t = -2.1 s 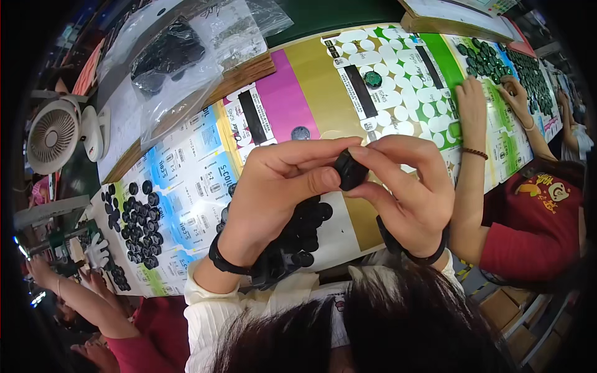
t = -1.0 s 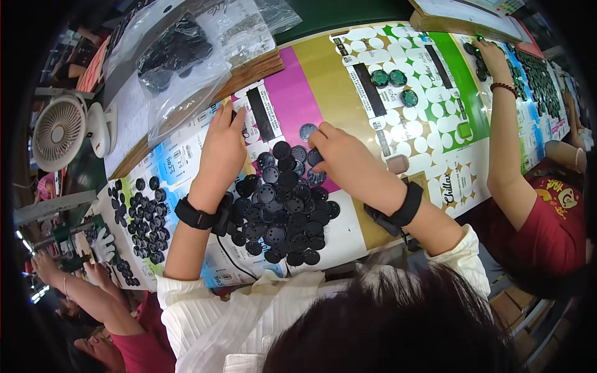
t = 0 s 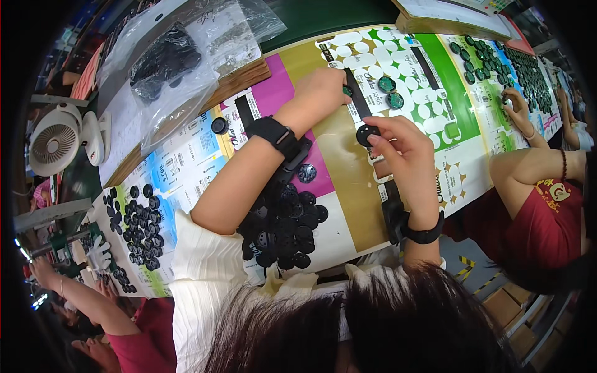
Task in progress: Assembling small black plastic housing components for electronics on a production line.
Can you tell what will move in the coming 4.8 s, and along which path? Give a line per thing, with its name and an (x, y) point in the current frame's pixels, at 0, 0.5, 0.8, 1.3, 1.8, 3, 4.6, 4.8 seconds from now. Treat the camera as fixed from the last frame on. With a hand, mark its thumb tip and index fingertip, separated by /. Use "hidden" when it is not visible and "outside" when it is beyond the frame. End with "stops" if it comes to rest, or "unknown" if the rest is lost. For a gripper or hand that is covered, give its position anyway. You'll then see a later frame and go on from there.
black housing with green circuit board: (346, 91) (335, 145) (310, 161) (303, 173) (307, 183) (325, 183) hidden (180, 160)
round black plastic cap: (368, 135) (358, 152) (349, 164) (352, 175) (351, 184) (348, 185) hidden (180, 160)
left hand: (345, 99)/(340, 85) (341, 160)/(356, 131) (335, 169)/(341, 137) (319, 157)/(337, 149) (316, 177)/(340, 151) (322, 184)/(347, 157) (203, 165)/(206, 142) (236, 162)/(238, 141)
right hand: (374, 139)/(371, 122) (367, 156)/(362, 132) (351, 179)/(347, 144) (349, 193)/(349, 145) (343, 217)/(343, 158) (342, 207)/(342, 159) (362, 178)/(356, 149) (368, 188)/(361, 159)

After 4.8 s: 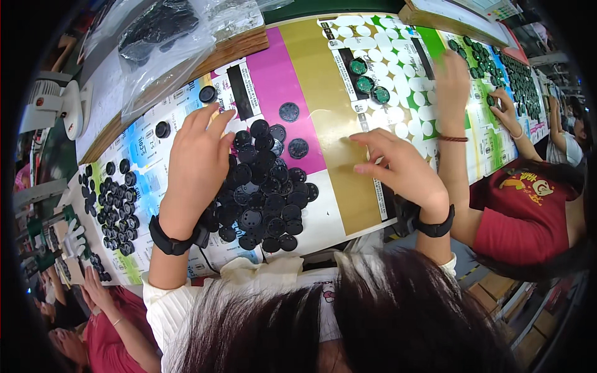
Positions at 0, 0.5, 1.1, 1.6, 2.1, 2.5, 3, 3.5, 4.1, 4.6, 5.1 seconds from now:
black housing with green circuit board: (358, 66) (357, 64) (304, 84) (328, 101) (319, 157) (307, 149) (300, 146) (229, 109) (250, 95) (277, 110) (279, 123)
round black plastic cap: (298, 148) (298, 148) (298, 148) (298, 148) (298, 148) (298, 148) (298, 148) (298, 148) (307, 149) (323, 126) (315, 127)
black housing with green circuit board: (364, 84) (359, 81) (299, 104) stops
black housing with green circuit board: (380, 94) (374, 87) (321, 100) stops
left hand: (224, 134)/(228, 111) (238, 141)/(234, 120) (300, 86)/(295, 70) (328, 109)/(334, 90) (326, 166)/(331, 123) (327, 159)/(325, 119) (307, 156)/(309, 119) (236, 104)/(245, 90) (246, 86)/(262, 70) (289, 123)/(293, 89) (298, 126)/(299, 97)
right hand: (362, 169)/(357, 139) (365, 96)/(366, 57) (338, 131)/(330, 87) (373, 135)/(382, 105) (344, 157)/(346, 142) (336, 147)/(337, 134) (326, 139)/(333, 121) (308, 155)/(297, 128) (325, 152)/(306, 143) (330, 128)/(319, 117) (320, 151)/(317, 103)

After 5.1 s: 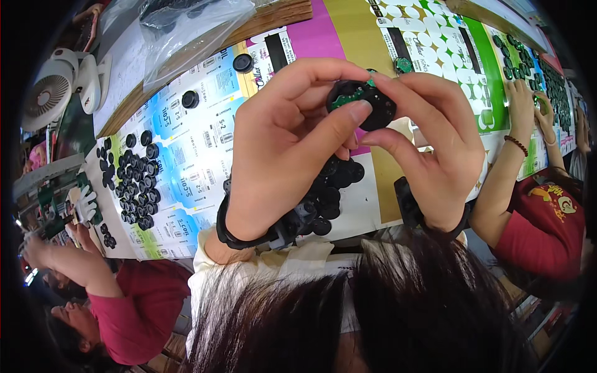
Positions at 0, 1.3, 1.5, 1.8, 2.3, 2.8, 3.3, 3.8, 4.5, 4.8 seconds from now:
black housing with green circuit board: (347, 99) (381, 116) (377, 123) (376, 122) (367, 131) (250, 97) (228, 107) (206, 119) stops
round black plastic cap: (376, 108) (387, 123) (385, 128) (383, 126) (364, 125) (250, 97) (228, 107) (206, 119) stops
black housing with green circuit board: (348, 80) (348, 80) (348, 80) (348, 80) (348, 80) (348, 80) (348, 80) (353, 87) (351, 125) (385, 150)
round black plastic cap: hidden hidden hidden hidden hidden hidden (340, 165) (359, 159) (400, 148) (406, 155)
left hand: (360, 105)/(361, 72) (368, 123)/(373, 83) (361, 126)/(372, 83) (361, 126)/(371, 82) (353, 128)/(372, 105) (250, 110)/(259, 89) (248, 96)/(257, 69) (347, 89)/(344, 72) (342, 125)/(356, 100) (382, 156)/(386, 116)
right hand: (376, 135)/(382, 82) (376, 156)/(385, 92) (373, 161)/(380, 94) (374, 156)/(380, 94) (366, 139)/(370, 93) (363, 128)/(355, 108) (343, 171)/(338, 150) (341, 178)/(336, 160) (393, 149)/(395, 134) (404, 156)/(406, 127)

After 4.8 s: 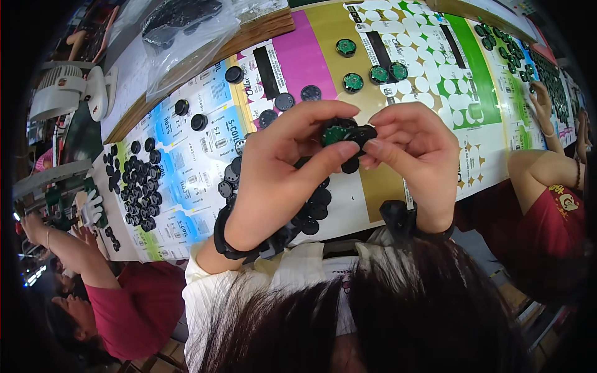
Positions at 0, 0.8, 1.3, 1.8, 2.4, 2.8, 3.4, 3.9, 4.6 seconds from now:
black housing with green circuit board: (337, 134) (331, 149) (329, 146) (321, 146) (227, 105) (217, 113) stops
round black plastic cap: (361, 138) (341, 152) (338, 150) (324, 144) (227, 105) (217, 113) stops
black housing with green circuit board: (353, 82) (353, 82) (353, 82) (353, 82) (353, 82) (353, 82) (348, 108) (348, 126) (347, 140)
round black plastic cap: hidden hidden hidden hidden (344, 146) (342, 139) (364, 125) (358, 129) (354, 145)
left hand: (348, 146)/(350, 109) (324, 160)/(334, 110) (323, 159)/(330, 111) (327, 154)/(328, 115) (223, 111)/(230, 93) (326, 88)/(330, 66) (348, 117)/(357, 100) (342, 126)/(338, 112) (333, 140)/(358, 109)
right hand: (373, 146)/(374, 118) (345, 183)/(348, 123) (342, 177)/(339, 122) (339, 162)/(332, 123) (346, 159)/(334, 129) (350, 147)/(345, 130) (375, 127)/(376, 115) (365, 145)/(365, 107) (360, 168)/(362, 122)

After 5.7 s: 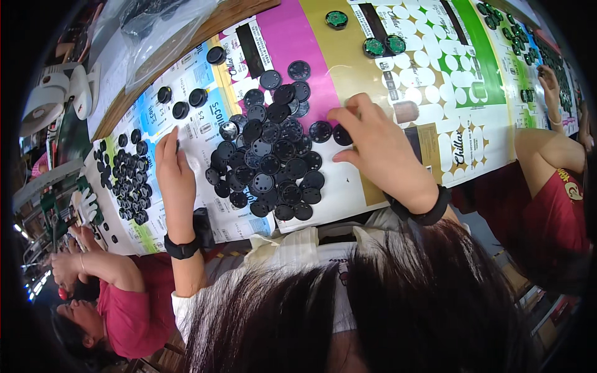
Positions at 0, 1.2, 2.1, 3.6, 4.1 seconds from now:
black housing with green circuit board: (177, 145) (192, 149) stops
round black plastic cap: (177, 145) (192, 149) stops
black housing with green circuit board: (337, 20) (360, 97) (357, 125) (332, 137) (347, 134)
round black plastic cap: (343, 134) (382, 106) (369, 128) (355, 132) (360, 136)
left hand: (182, 149)/(181, 128) (365, 114)/(368, 76) (343, 133)/(353, 77) (316, 116)/(347, 84) (332, 125)/(355, 86)
right hand: (345, 148)/(339, 116) (394, 109)/(393, 79) (364, 156)/(377, 97) (352, 158)/(363, 99) (354, 162)/(372, 97)

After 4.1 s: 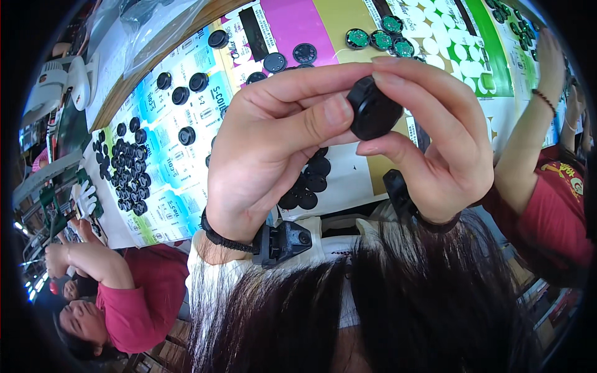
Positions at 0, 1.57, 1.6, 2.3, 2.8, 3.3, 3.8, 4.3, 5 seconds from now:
black housing with green circuit board: (366, 106) (247, 19) (252, 16) (241, 34) stops
round black plastic cap: (379, 111) (247, 19) (252, 16) (241, 34) stops
black housing with green circuit board: (357, 38) (357, 38) (357, 38) (354, 61) (365, 107) (376, 110) (382, 115) (354, 104) (194, 52)
round black plastic cap: hidden (322, 115) (325, 112) (403, 109) (394, 109) (401, 110) (392, 121) (361, 101) (194, 52)
left hand: (344, 101)/(365, 66) (255, 38)/(260, 18) (264, 36)/(268, 15) (352, 65)/(354, 57) (374, 113)/(359, 84) (366, 99)/(379, 69) (370, 119)/(384, 76) (363, 100)/(368, 74) (248, 29)/(259, 12)
right hand: (364, 147)/(386, 74) (330, 116)/(325, 98) (332, 115)/(327, 100) (404, 123)/(396, 90) (392, 121)/(398, 86) (388, 131)/(405, 79) (379, 148)/(390, 87) (375, 116)/(373, 70) (308, 161)/(299, 143)

